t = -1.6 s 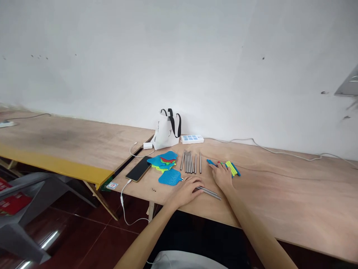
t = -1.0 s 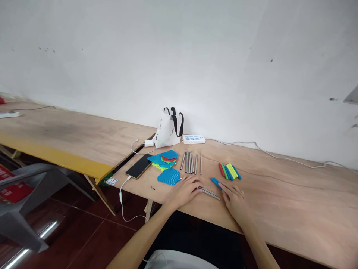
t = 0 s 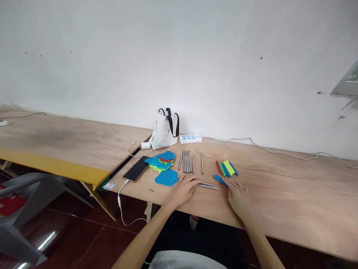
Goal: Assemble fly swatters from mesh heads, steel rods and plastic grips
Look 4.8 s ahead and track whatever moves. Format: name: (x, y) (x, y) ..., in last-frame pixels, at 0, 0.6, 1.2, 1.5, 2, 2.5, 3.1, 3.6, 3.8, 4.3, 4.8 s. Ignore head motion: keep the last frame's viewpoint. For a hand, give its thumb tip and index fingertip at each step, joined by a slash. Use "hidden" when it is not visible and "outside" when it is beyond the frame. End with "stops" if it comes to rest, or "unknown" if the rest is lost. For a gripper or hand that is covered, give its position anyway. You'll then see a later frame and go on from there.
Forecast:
left hand: (196, 185)/(203, 183) (197, 186)/(203, 183) (197, 186)/(201, 184) (197, 186)/(202, 184) (198, 186)/(202, 183) (198, 187)/(202, 184) (198, 187)/(202, 185) (199, 187)/(202, 185) (198, 185)/(201, 185) (195, 181)/(195, 184) (199, 187)/(197, 186)
right hand: (232, 191)/(221, 178) (227, 188)/(220, 181) (226, 188)/(222, 181) (225, 187)/(222, 181) (226, 187)/(221, 181) (226, 187)/(221, 181) (224, 187)/(220, 182) (225, 187)/(220, 184) stops

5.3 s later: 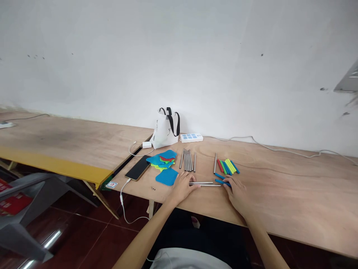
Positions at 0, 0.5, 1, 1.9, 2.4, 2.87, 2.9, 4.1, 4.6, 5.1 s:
steel telescopic rod: (211, 185) (209, 185) (207, 185) (211, 192) (208, 187) (206, 192) (206, 192) (208, 189) (205, 174) (206, 176)
blue plastic grip: (222, 182) (222, 183) (222, 177) (222, 180) (217, 183) stops
left hand: (200, 185)/(194, 183) (201, 186)/(198, 184) (198, 179)/(199, 178) (204, 192)/(201, 181) (201, 184)/(202, 183) (202, 186)/(203, 185) (202, 186)/(203, 185) (202, 189)/(201, 188) (197, 176)/(197, 178) (198, 178)/(198, 180)
right hand: (225, 184)/(223, 183) (224, 185)/(222, 183) (227, 181)/(223, 177) (226, 183)/(221, 178) (221, 186)/(216, 181) (219, 188)/(213, 183) (219, 188)/(213, 184) (231, 181)/(230, 180) (235, 177)/(232, 174) (236, 178)/(232, 175)

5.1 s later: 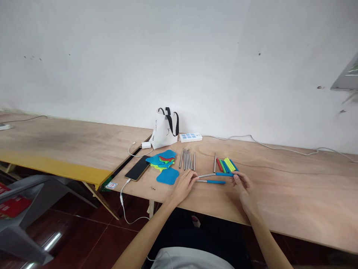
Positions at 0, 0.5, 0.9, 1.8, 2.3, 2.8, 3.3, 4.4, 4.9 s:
steel telescopic rod: (206, 175) (204, 179) (202, 186) (200, 181) stops
blue plastic grip: (225, 175) (218, 179) (216, 188) (214, 183) stops
left hand: (197, 178)/(198, 179) (199, 180)/(199, 182) (202, 186)/(199, 186) (193, 182)/(199, 181) (195, 182)/(199, 181) stops
right hand: (235, 176)/(232, 173) (227, 180)/(224, 176) (223, 181)/(221, 184) (218, 186)/(217, 182) (218, 185)/(216, 178) stops

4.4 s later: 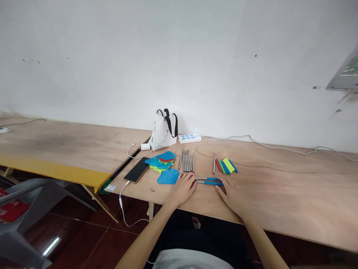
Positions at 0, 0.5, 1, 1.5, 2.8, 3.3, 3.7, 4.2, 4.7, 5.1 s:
left hand: (195, 183)/(198, 182) (195, 183)/(198, 182) (195, 183)/(198, 182) (195, 183)/(198, 182) (195, 182)/(198, 182) (195, 183)/(198, 182) (195, 183)/(198, 181) (183, 174)/(189, 175) (185, 174)/(185, 176) (186, 175)/(185, 177)
right hand: (217, 186)/(215, 178) (217, 186)/(215, 178) (217, 186)/(215, 178) (217, 186)/(215, 178) (217, 186)/(215, 179) (217, 186)/(216, 180) (217, 186)/(216, 183) (222, 182)/(222, 184) (215, 188)/(211, 183) (207, 193)/(202, 186)

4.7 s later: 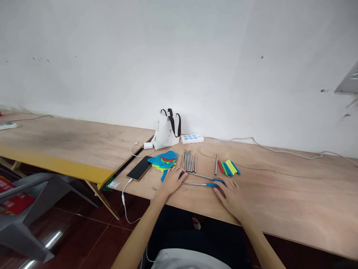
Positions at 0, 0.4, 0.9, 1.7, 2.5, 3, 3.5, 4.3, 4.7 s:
steel telescopic rod: (196, 184) (197, 185) (196, 185) (212, 191) (221, 192) stops
blue plastic grip: (215, 185) (215, 188) (214, 192) (238, 201) (248, 201) stops
blue mesh swatter head: (169, 155) (169, 155) (169, 155) (169, 155) (169, 155) (175, 152) (170, 154) (178, 173) (178, 174)
left hand: (186, 174)/(187, 176) (187, 175)/(187, 177) (174, 176)/(173, 168) (166, 172)/(164, 170) (169, 167)/(170, 163) (173, 159)/(172, 149) (175, 158)/(178, 154) (180, 178)/(178, 172) (180, 178)/(177, 169)
right hand: (216, 189)/(213, 184) (208, 193)/(204, 187) (208, 191)/(204, 189) (206, 190)/(203, 191) (215, 189)/(211, 189) stops

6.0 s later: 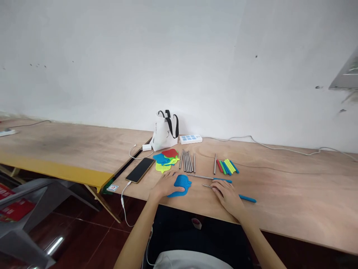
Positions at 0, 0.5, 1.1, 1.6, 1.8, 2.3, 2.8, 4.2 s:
steel telescopic rod: (221, 191) (222, 187) (229, 185) (228, 185) (227, 185) (227, 186) (226, 187) (230, 191)
blue plastic grip: (247, 199) (244, 193) (256, 197) (255, 197) (256, 196) (254, 197) (260, 191) (252, 195)
blue mesh swatter head: (181, 182) (181, 184) (186, 174) (190, 178) (188, 178) (189, 178) (188, 181) (197, 185)
left hand: (184, 189)/(184, 174) (184, 182)/(184, 175) (185, 164)/(186, 165) (190, 167)/(188, 169) (191, 168)/(188, 171) (191, 168)/(188, 172) (194, 172)/(189, 174) (181, 192)/(175, 173)
right hand: (215, 188)/(211, 188) (216, 187)/(213, 189) (219, 182)/(214, 179) (219, 182)/(213, 179) (218, 182)/(211, 180) (218, 183)/(212, 182) (216, 186)/(211, 186) (215, 189)/(214, 191)

